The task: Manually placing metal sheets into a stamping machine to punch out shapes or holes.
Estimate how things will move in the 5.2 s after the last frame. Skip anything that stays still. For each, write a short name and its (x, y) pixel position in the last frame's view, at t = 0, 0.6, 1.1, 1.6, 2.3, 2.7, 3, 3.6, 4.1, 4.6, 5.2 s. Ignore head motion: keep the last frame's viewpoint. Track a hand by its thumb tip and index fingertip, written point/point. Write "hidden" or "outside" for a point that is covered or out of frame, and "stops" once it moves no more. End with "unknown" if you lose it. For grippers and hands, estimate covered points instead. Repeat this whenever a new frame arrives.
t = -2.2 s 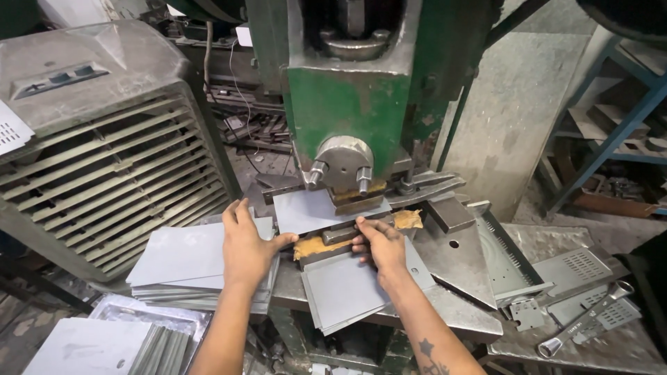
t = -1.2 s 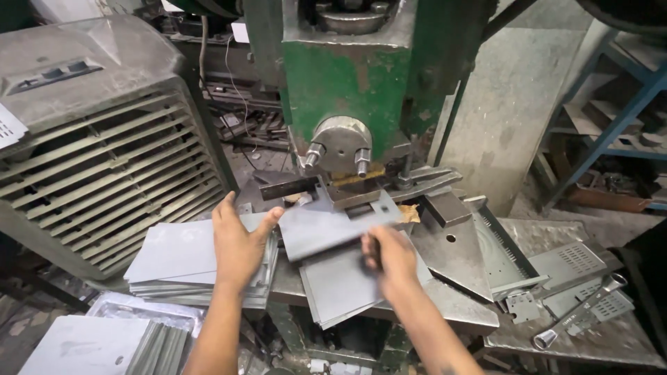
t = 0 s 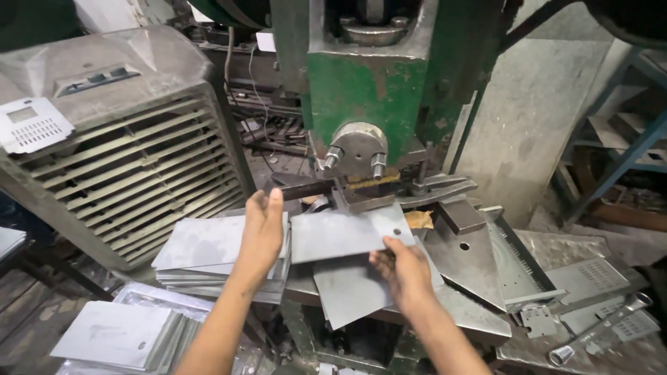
grey metal sheet: (349, 232) (344, 225) (338, 209) (341, 207) (340, 207) (341, 206) (339, 205) (342, 206) (353, 223) (375, 275) (368, 280)
grey metal sheet: (217, 243) (217, 243) (217, 243) (217, 243) (217, 243) (217, 243) (217, 243) (217, 243) (217, 243) (217, 243) (330, 252)
left hand: (274, 193)/(261, 191) (315, 235)/(276, 197) (313, 235)/(274, 192) (316, 233)/(269, 195) (316, 233)/(269, 194) (316, 233)/(268, 195) (316, 233)/(266, 194) (317, 224)/(264, 191) (312, 216)/(261, 190) (235, 181)/(220, 185) (284, 199)/(274, 197)
right hand: (389, 239)/(391, 244) (380, 226)/(381, 229) (371, 218)/(375, 227) (374, 218)/(377, 225) (398, 212)/(395, 222) (397, 212)/(395, 222) (397, 211)/(394, 221) (380, 221)/(375, 228) (375, 234)/(373, 237) (393, 292)/(392, 309) (367, 265)/(365, 268)

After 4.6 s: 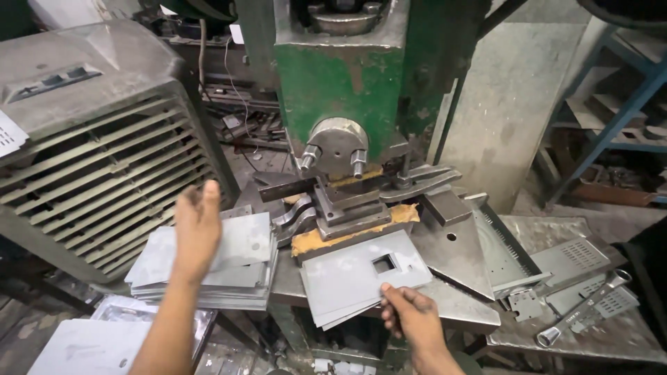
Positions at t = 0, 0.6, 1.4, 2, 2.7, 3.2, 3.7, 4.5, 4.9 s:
grey metal sheet: (217, 246) (315, 256) (319, 205) (322, 205) (322, 205) (325, 204) (325, 204) (349, 233) (363, 272)
left hand: (214, 184)/(199, 188) (267, 200)/(257, 197) (277, 214)/(239, 197) (300, 230)/(247, 196) (300, 229)/(245, 196) (300, 228)/(246, 195) (300, 225)/(251, 194) (271, 203)/(262, 204) (242, 200)/(245, 198)
right hand: (385, 288)/(384, 304) (357, 262)/(356, 265) (364, 221)/(362, 221) (362, 212)/(362, 220) (360, 213)/(361, 219) (361, 212)/(361, 220) (363, 210)/(364, 222) (373, 237)/(375, 242) (390, 277)/(386, 302)

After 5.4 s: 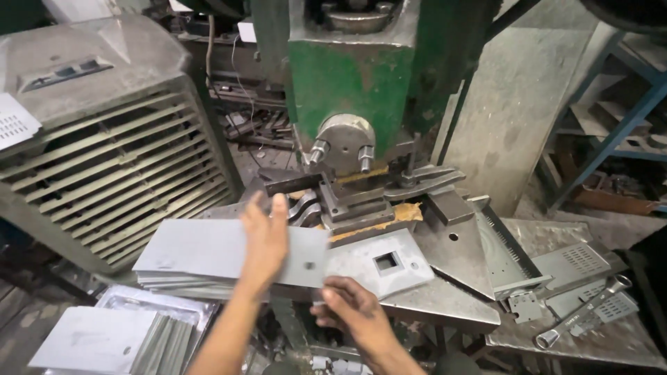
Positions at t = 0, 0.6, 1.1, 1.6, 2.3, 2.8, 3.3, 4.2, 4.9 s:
grey metal sheet: (269, 253) (329, 210) (323, 205) (327, 205) (327, 204) (328, 205) (328, 206) (363, 276) (359, 279)
grey metal sheet: (188, 248) (188, 248) (188, 248) (188, 248) (188, 248) (188, 248) (188, 248) (188, 248) (318, 246)
left hand: (277, 202)/(257, 196) (250, 205)/(235, 199) (295, 232)/(245, 197) (300, 230)/(248, 196) (300, 231)/(247, 198) (299, 228)/(245, 196) (306, 234)/(257, 194) (245, 196)/(253, 202) (274, 194)/(265, 193)
right hand: (331, 294)/(324, 286) (374, 220)/(371, 224) (358, 214)/(358, 221) (364, 215)/(365, 222) (363, 215)/(365, 223) (363, 213)/(366, 222) (366, 213)/(365, 218) (388, 278)/(390, 303) (355, 263)/(350, 270)

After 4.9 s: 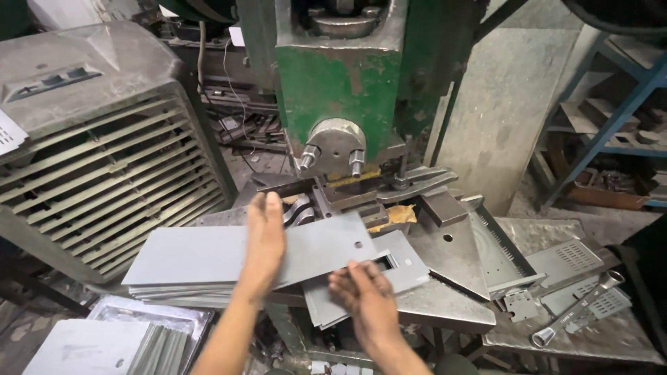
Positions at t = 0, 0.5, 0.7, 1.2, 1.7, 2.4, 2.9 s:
grey metal sheet: (316, 248) (319, 207) stops
left hand: (270, 195)/(261, 193) (248, 206)/(234, 201) (265, 212)/(238, 199) (290, 229)/(242, 201) (293, 230)/(257, 216) (295, 232)/(268, 219) (295, 232)/(269, 218)
right hand: (353, 263)/(348, 271) (359, 211)/(357, 217) (357, 209)/(356, 218) (351, 213)/(351, 220) (352, 214)/(353, 220) (361, 212)/(359, 218) (384, 204)/(382, 212)

